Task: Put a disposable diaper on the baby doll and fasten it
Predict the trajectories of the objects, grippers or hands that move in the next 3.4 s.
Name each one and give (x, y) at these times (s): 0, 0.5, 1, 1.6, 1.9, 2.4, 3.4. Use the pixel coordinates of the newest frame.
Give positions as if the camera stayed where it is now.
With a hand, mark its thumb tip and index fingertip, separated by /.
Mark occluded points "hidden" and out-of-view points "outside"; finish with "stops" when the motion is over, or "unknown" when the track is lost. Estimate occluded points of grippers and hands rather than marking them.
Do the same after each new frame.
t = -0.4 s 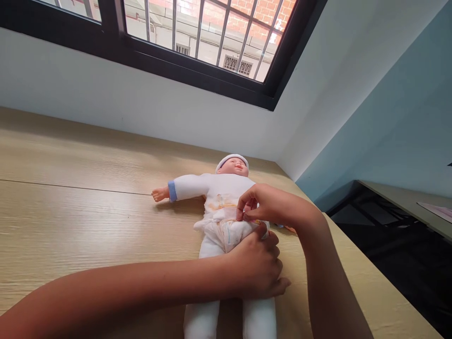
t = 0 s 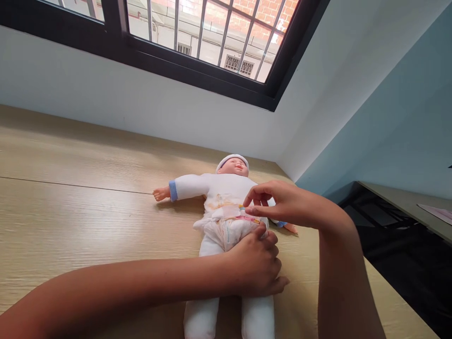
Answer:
left hand: (287, 283)/(268, 266) (287, 282)/(266, 269) (287, 283)/(264, 270) (278, 284)/(277, 261) (268, 274)/(262, 233) (267, 292)/(264, 237) (260, 285)/(263, 240)
right hand: (248, 210)/(249, 214) (234, 207)/(246, 212) (241, 208)/(250, 214) (252, 209)/(251, 199) (274, 207)/(273, 197) (265, 213)/(265, 203) (247, 201)/(256, 205)

